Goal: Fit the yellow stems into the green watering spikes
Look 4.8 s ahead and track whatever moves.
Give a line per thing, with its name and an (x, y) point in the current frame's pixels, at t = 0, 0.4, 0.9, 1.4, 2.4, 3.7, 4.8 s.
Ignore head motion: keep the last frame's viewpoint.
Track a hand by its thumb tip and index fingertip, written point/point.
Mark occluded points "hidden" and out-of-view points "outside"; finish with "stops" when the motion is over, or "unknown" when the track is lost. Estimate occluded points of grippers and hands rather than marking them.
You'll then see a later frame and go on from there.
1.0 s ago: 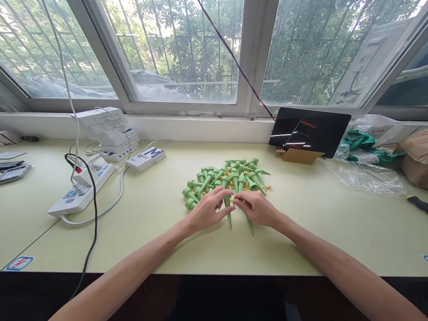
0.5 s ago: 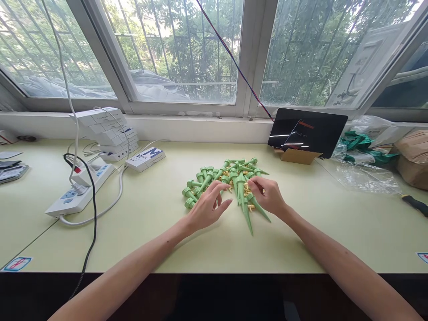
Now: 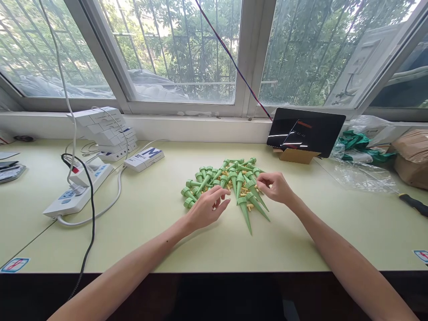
green watering spike: (258, 196) (261, 197) (261, 199) (263, 200) (265, 202) (262, 198) hidden
left hand: (227, 201)/(230, 198) (227, 201)/(230, 201) (227, 201)/(230, 204) (227, 201)/(230, 205) (227, 201)/(230, 204) (217, 188)/(219, 187) (217, 190)/(220, 190)
right hand: (259, 184)/(263, 190) (263, 188)/(267, 191) (264, 190)/(270, 193) (258, 179)/(273, 188) (256, 184)/(270, 190) (232, 208)/(238, 216) (237, 195)/(236, 201)

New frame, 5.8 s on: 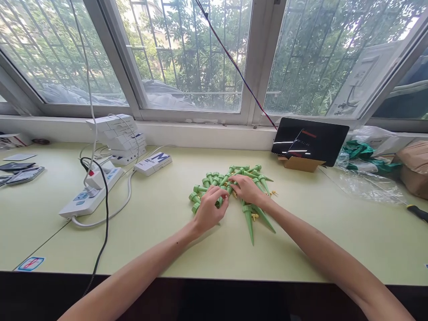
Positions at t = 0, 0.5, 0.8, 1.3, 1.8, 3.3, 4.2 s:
green watering spike: (229, 189) (233, 193) (237, 202) (232, 209) (231, 206) (225, 198) (226, 199)
left hand: (227, 197)/(230, 199) (227, 196)/(230, 197) (228, 194)/(230, 193) (235, 200)/(238, 191) (235, 200)/(236, 193) (228, 190)/(224, 185) (229, 191)/(224, 186)
right hand: (232, 184)/(227, 181) (241, 186)/(234, 181) (246, 193)/(240, 188) (243, 200)/(234, 195) (241, 201)/(234, 193) (238, 209)/(227, 210) (237, 209)/(233, 211)

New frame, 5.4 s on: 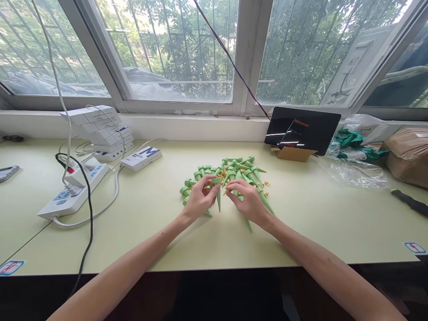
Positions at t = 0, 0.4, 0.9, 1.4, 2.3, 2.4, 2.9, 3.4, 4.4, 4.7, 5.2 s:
left hand: (221, 186)/(219, 181) (222, 187)/(222, 181) (225, 189)/(226, 182) (225, 192)/(225, 185) stops

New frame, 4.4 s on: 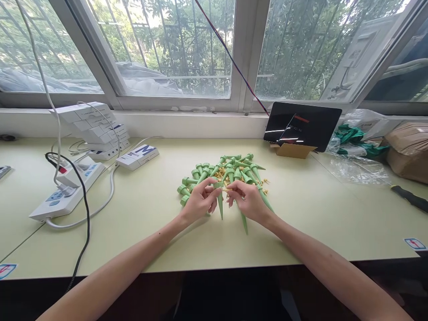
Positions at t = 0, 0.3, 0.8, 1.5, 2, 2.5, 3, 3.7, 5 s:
right hand: (228, 191)/(227, 194) (227, 191)/(228, 194) (227, 189)/(229, 191) (228, 186)/(229, 198) (228, 188)/(232, 201) stops

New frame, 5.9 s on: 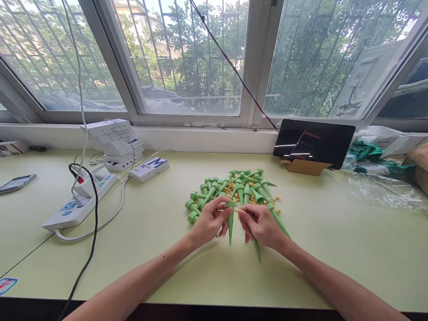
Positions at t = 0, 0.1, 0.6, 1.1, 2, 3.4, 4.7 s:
small yellow stem: (237, 210) (236, 209) (237, 210) (237, 210) (238, 211) (238, 211) (275, 190)
right hand: (239, 212)/(244, 225) (239, 213)/(243, 226) (239, 212)/(245, 227) (238, 213)/(245, 227) (239, 212)/(245, 226) (238, 213)/(246, 227) (278, 189)/(274, 192)

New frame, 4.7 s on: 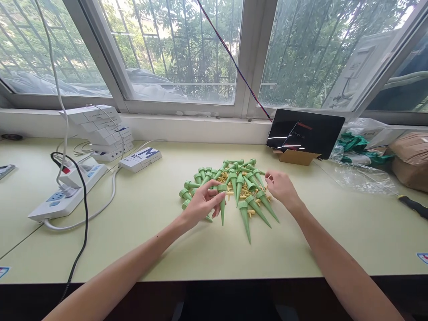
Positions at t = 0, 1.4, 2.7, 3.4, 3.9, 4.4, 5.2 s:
right hand: (269, 178)/(265, 182) (268, 177)/(266, 179) (236, 191)/(235, 191) (237, 192)/(235, 191) (235, 194)/(234, 193) stops

